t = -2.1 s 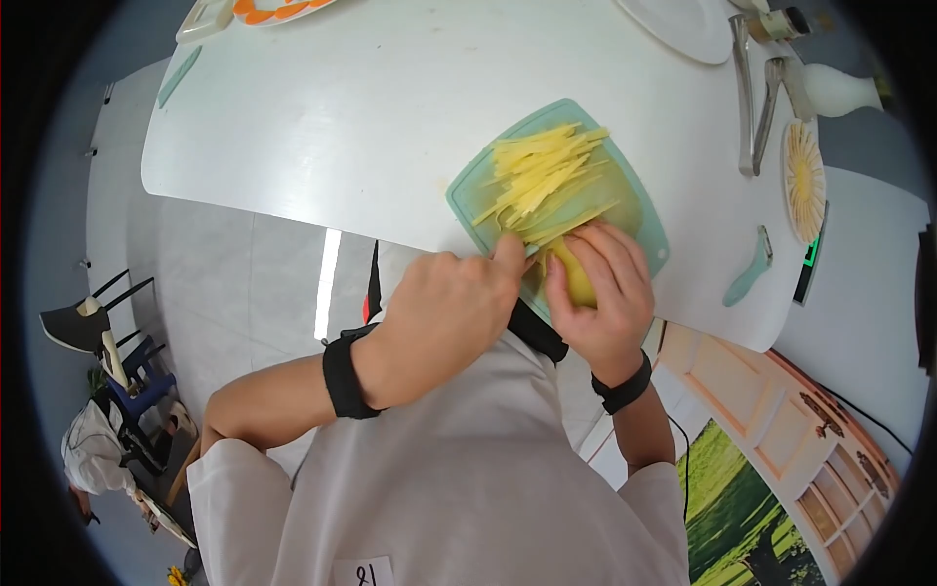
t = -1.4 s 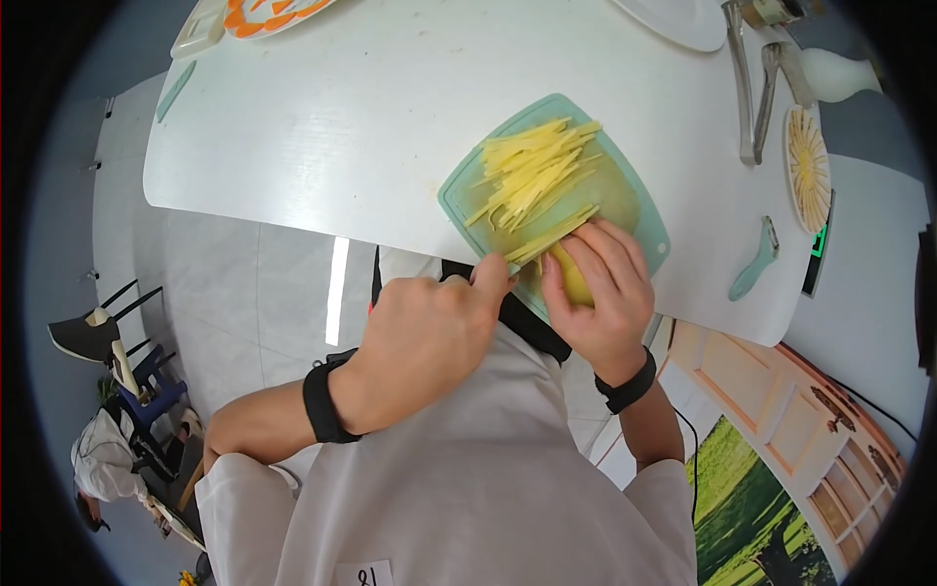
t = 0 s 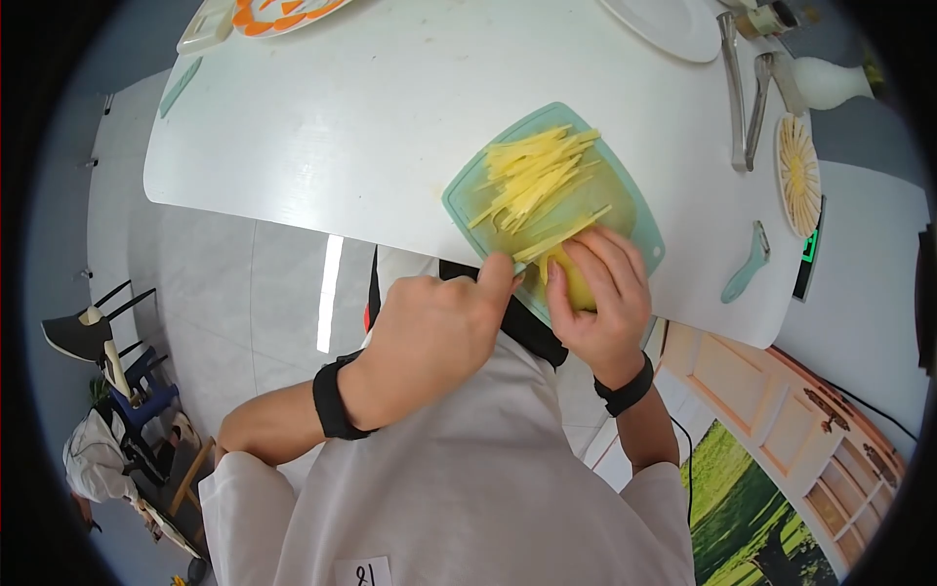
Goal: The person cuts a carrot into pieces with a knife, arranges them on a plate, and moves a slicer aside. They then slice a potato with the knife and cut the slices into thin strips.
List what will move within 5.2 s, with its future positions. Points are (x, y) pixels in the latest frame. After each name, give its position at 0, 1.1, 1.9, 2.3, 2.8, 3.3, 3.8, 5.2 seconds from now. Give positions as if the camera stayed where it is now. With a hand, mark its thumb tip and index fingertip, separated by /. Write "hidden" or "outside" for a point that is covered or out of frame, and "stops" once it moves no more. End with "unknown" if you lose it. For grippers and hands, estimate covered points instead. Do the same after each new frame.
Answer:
teal kitchen knife: (539, 253) (564, 237) (535, 267) (553, 246) (540, 255) (538, 226) (530, 251) (516, 258)
left hand: (504, 289)/(480, 293) (515, 275)/(499, 272) (496, 301)/(474, 303) (512, 285)/(493, 282) (504, 288)/(484, 287) (494, 268)/(472, 277) (503, 269)/(473, 272) (468, 294)/(443, 304)
right hand: (561, 265)/(568, 242) (560, 267)/(568, 246) (563, 268)/(570, 243) (563, 267)/(569, 245) (563, 268)/(569, 250) (599, 261)/(607, 243) (591, 242)/(576, 217) (602, 190)/(594, 160)

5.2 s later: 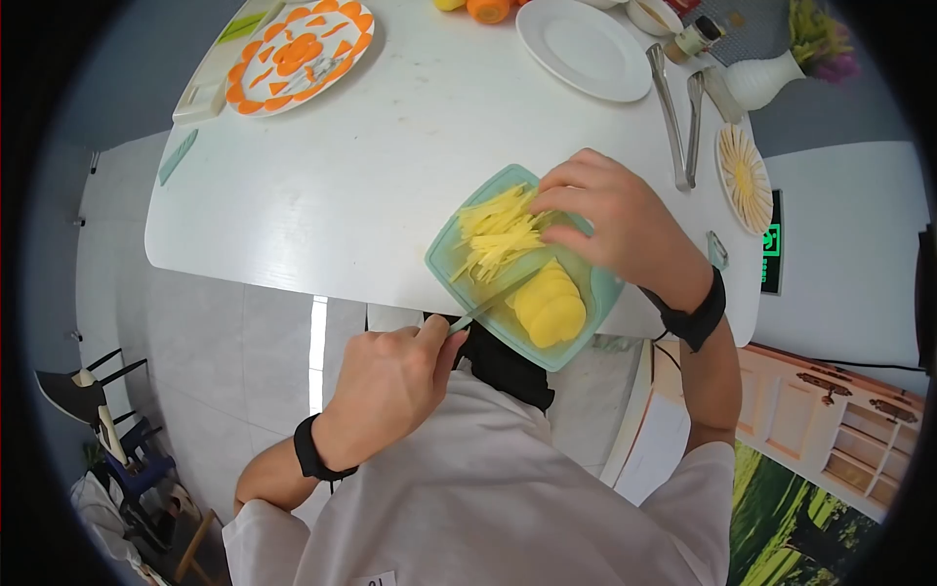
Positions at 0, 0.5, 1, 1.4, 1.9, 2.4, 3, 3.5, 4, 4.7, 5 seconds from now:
teal kitchen knife: (490, 302) (482, 311) (476, 297) (506, 290) (523, 288) (521, 297) (523, 289) (517, 297) (526, 287) (502, 294) (516, 298)
left hand: (454, 337)/(433, 348) (452, 342)/(434, 351) (445, 338)/(434, 339) (471, 336)/(454, 340) (489, 328)/(468, 335) (484, 344)/(466, 347) (491, 341)/(470, 345) (484, 345)/(462, 350) (491, 335)/(469, 341) (477, 337)/(456, 345) (487, 342)/(467, 351)
right hand: (554, 233)/(544, 210) (567, 266)/(568, 250) (543, 320)/(546, 305) (542, 322)/(545, 303) (540, 322)/(544, 303) (533, 315)/(534, 295) stops

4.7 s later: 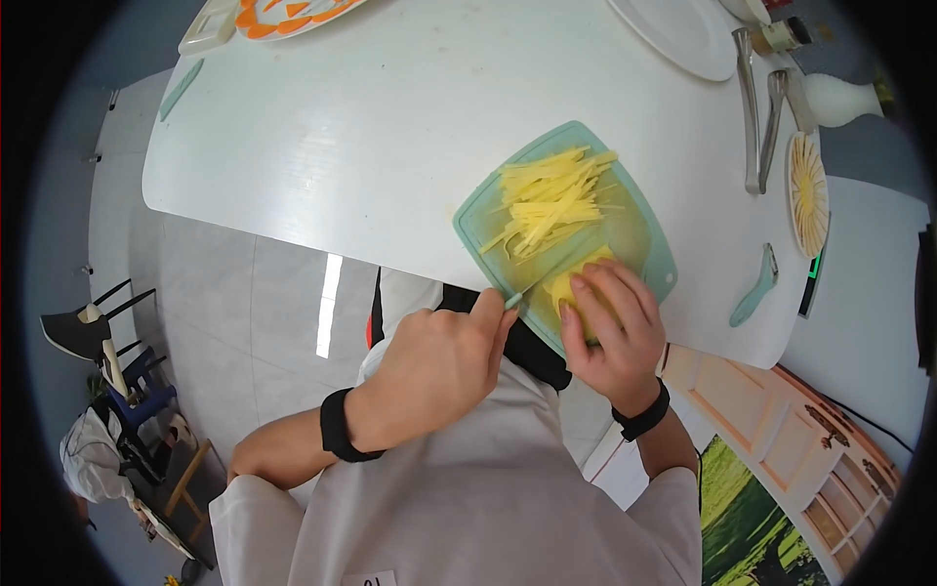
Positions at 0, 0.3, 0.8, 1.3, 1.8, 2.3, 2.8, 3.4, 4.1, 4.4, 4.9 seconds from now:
teal kitchen knife: (543, 275) (561, 285) (553, 290) (553, 286) (551, 272) (556, 295) (572, 276) (557, 276) (566, 287) (563, 285) (576, 269)
stack of potato slices: (580, 292) (582, 305) (579, 309) (580, 302) (581, 294) (582, 311) (583, 307) (580, 297) (584, 308) stops
left hand: (506, 321)/(480, 328) (517, 331)/(492, 340) (504, 338)/(477, 342) (516, 333)/(485, 340) (515, 323)/(486, 333) (513, 343)/(485, 350) (532, 322)/(503, 330) (519, 323)/(492, 332) (522, 333)/(495, 334) (522, 333)/(494, 335) (531, 316)/(506, 321)

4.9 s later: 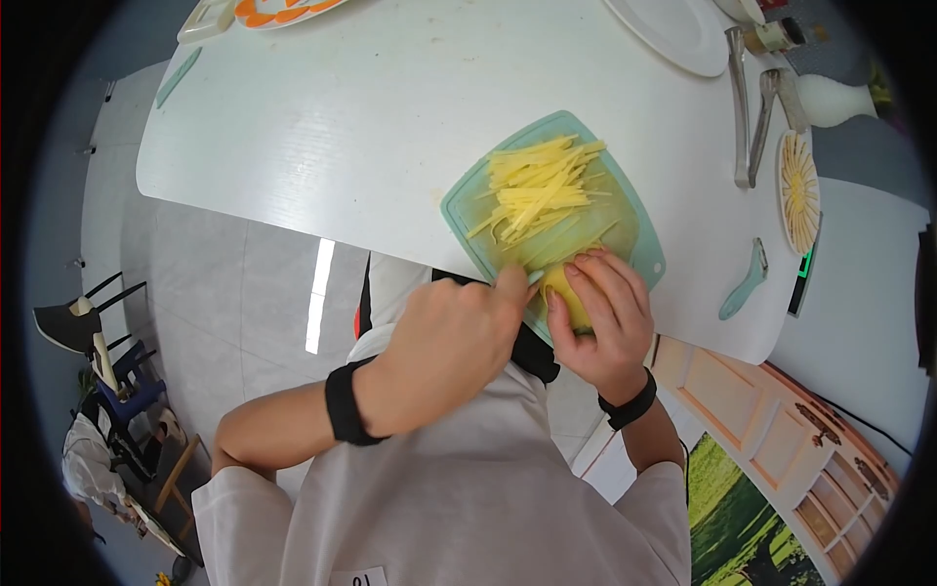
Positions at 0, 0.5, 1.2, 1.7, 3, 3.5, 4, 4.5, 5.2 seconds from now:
teal kitchen knife: (562, 255) (555, 277) (542, 287) (556, 270) (560, 275) (558, 272) (543, 269) (553, 291) (572, 271)
left hand: (517, 302)/(491, 306) (509, 323)/(485, 329) (497, 331)/(469, 338) (514, 317)/(482, 323) (520, 319)/(489, 325) (517, 315)/(490, 323) (502, 315)/(476, 325) (509, 335)/(483, 340) (528, 313)/(504, 313)

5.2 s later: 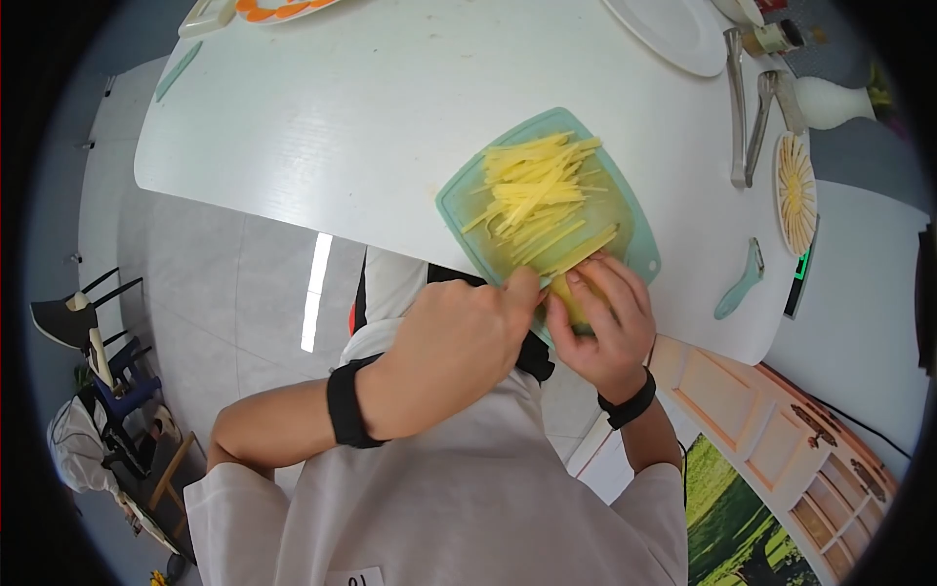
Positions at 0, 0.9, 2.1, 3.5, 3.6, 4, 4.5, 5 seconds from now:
teal kitchen knife: (567, 267) (554, 286) (557, 269) (539, 297) (549, 285) (547, 284) (542, 271) (542, 297)
left hand: (523, 308)/(498, 308) (511, 325)/(483, 334) (515, 309)/(488, 311) (498, 338)/(468, 347) (508, 326)/(478, 331) (504, 322)/(477, 327) (507, 312)/(476, 321) (499, 339)/(468, 349)

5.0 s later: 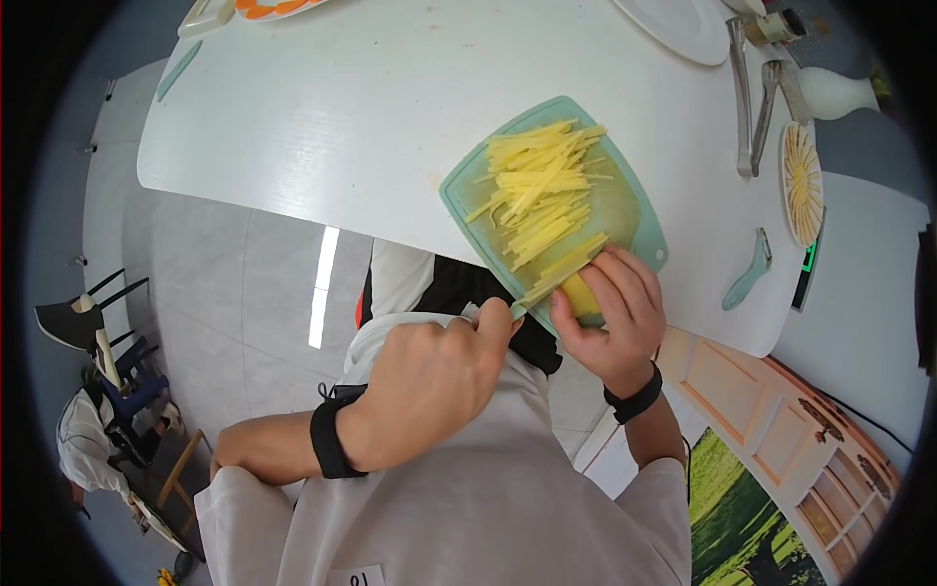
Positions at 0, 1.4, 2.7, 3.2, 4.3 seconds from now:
teal kitchen knife: (548, 287) (544, 249) (575, 237) (531, 249) (531, 244)
left hand: (504, 330)/(473, 340) (510, 296)/(484, 304) (517, 283)/(487, 292) (476, 299)/(455, 305) (482, 292)/(459, 296)
right hand: (561, 287)/(583, 264) (567, 287)/(585, 266) (626, 281)/(649, 266) (571, 321)/(626, 279) (551, 304)/(592, 258)

